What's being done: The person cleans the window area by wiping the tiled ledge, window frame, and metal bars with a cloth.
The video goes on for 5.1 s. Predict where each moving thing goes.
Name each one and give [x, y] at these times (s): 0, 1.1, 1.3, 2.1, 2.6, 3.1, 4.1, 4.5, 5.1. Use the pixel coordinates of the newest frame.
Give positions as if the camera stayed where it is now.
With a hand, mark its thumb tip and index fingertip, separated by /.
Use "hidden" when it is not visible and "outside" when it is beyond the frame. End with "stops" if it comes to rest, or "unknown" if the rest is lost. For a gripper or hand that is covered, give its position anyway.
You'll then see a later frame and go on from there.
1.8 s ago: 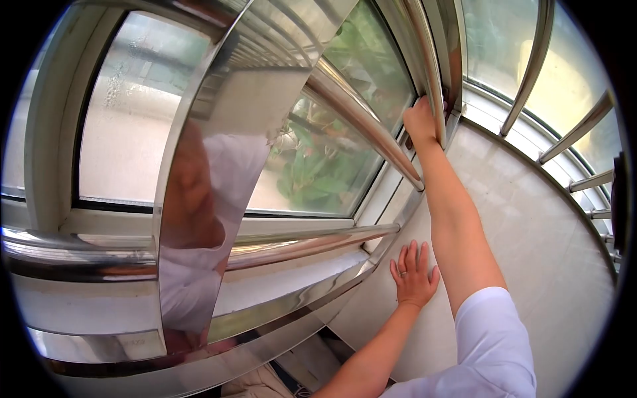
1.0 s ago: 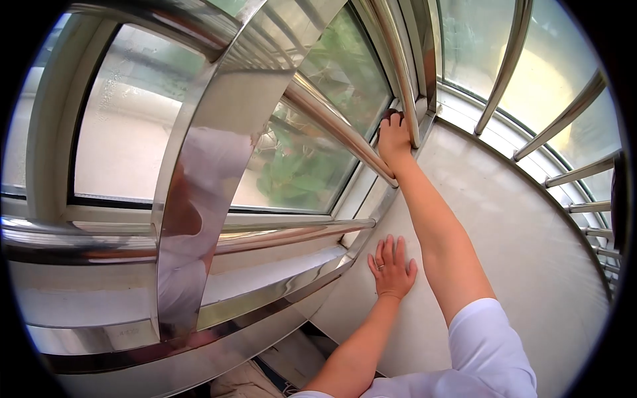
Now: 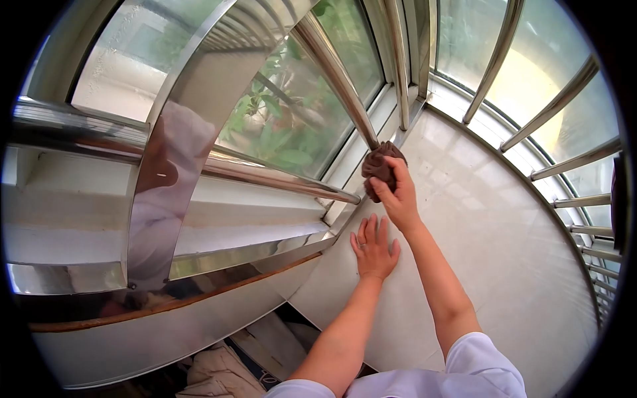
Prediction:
dark brown cleaning cloth: [382, 167] [339, 179] [374, 181] [436, 101] [434, 94] [434, 96] [443, 96] [445, 128] [429, 128]
right hand: [380, 176]/[383, 161] [346, 183]/[342, 177] [386, 174]/[381, 165] [437, 67]/[424, 80] [433, 87]/[440, 92] [432, 84]/[436, 85] [435, 104]/[434, 93] [434, 151]/[424, 146] [419, 143]/[425, 122]

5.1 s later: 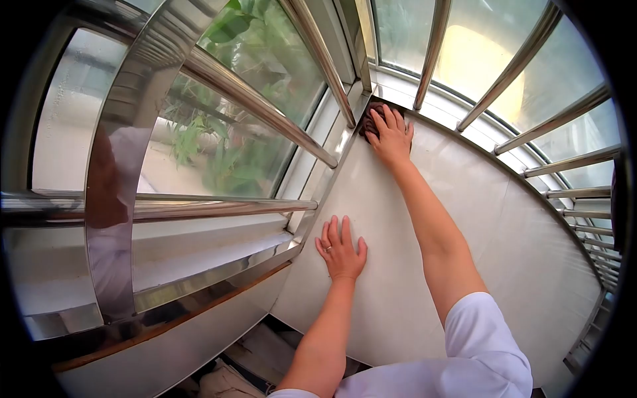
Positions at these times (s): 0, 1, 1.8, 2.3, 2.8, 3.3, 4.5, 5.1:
dark brown cleaning cloth: [377, 120] [377, 247] [315, 256] [390, 333] outside outside outside [407, 314]
right hand: [369, 138]/[372, 115] [382, 267]/[373, 254] [314, 267]/[316, 250] [393, 344]/[395, 339] outside outside [510, 385]/[512, 383] [452, 328]/[450, 322]

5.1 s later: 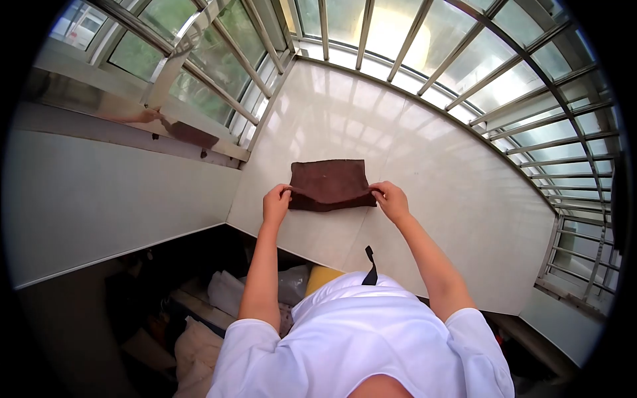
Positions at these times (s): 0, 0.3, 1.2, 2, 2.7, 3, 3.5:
dark brown cleaning cloth: [330, 184] [331, 181] [333, 162] [304, 75] [279, 53] [280, 53] [289, 53]
left hand: [289, 192]/[290, 188] [295, 188]/[285, 180] [324, 166]/[318, 157] [302, 75]/[294, 71] [286, 52]/[278, 55] [288, 51]/[279, 55] [286, 51]/[282, 49]
right hand: [374, 194]/[371, 189] [385, 194]/[387, 180] [393, 149]/[394, 139] [388, 119]/[400, 111] stops

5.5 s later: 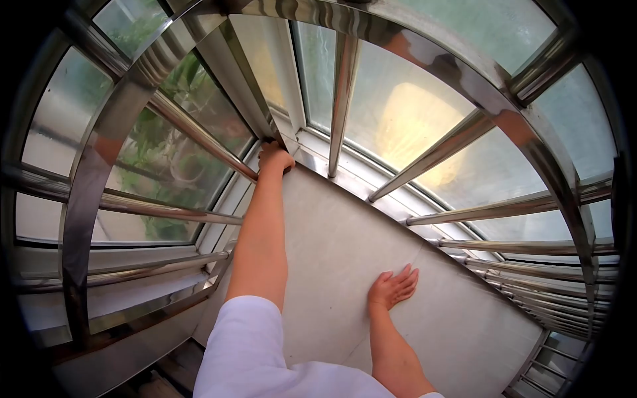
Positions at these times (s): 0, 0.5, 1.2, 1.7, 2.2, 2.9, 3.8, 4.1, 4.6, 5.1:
dark brown cleaning cloth: [278, 154] [301, 158] [293, 148] [300, 142] [308, 141] [295, 153] [345, 156] [316, 162] [350, 154] [368, 171]
left hand: [290, 167]/[277, 146] [303, 170]/[301, 158] [317, 144]/[311, 138] [317, 139]/[310, 130] [323, 146]/[325, 141] [317, 143]/[310, 136] [339, 151]/[342, 146] [321, 174]/[319, 164] [355, 158]/[348, 147] [375, 185]/[382, 183]

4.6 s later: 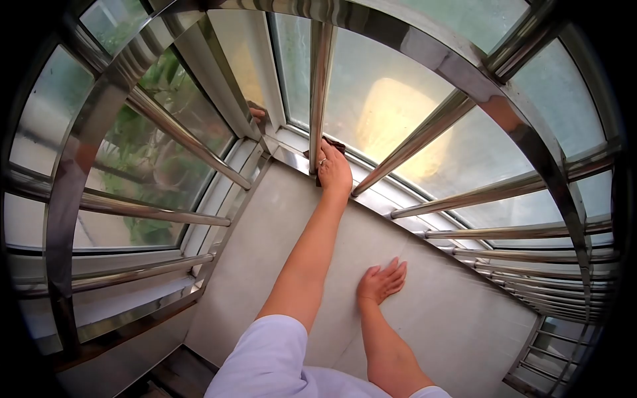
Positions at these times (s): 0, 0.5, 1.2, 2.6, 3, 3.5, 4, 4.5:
dark brown cleaning cloth: [330, 149] [349, 165] [295, 176] [230, 113] [222, 101] [244, 143] [246, 132] [242, 209]
left hand: [336, 153]/[328, 143] [358, 179]/[364, 177] [302, 186]/[296, 165] [235, 120]/[226, 110] [226, 108]/[217, 99] [239, 147]/[235, 144] [250, 140]/[241, 138] [239, 211]/[229, 210]

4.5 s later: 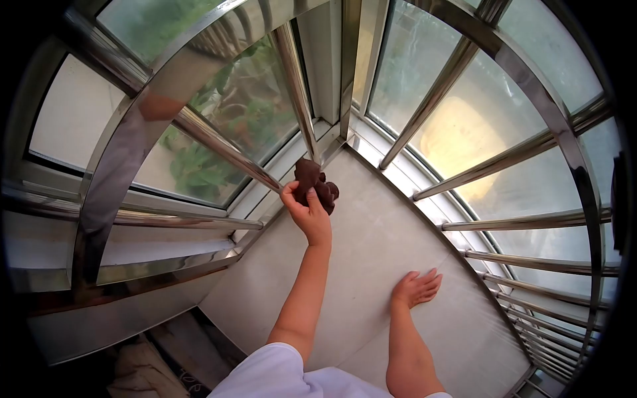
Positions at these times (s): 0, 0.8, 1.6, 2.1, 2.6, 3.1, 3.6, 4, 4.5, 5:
dark brown cleaning cloth: [315, 185] [330, 133] [281, 177] [289, 170] [281, 182] [248, 216] [254, 209] [258, 203] [250, 212] [243, 220]
left hand: [311, 185]/[300, 182] [332, 140]/[336, 125] [314, 163]/[307, 148] [268, 166]/[270, 157] [287, 157]/[292, 171] [276, 211]/[274, 202] [235, 220]/[238, 202] [245, 224]/[264, 202] [240, 224]/[239, 215] [233, 231]/[237, 214]

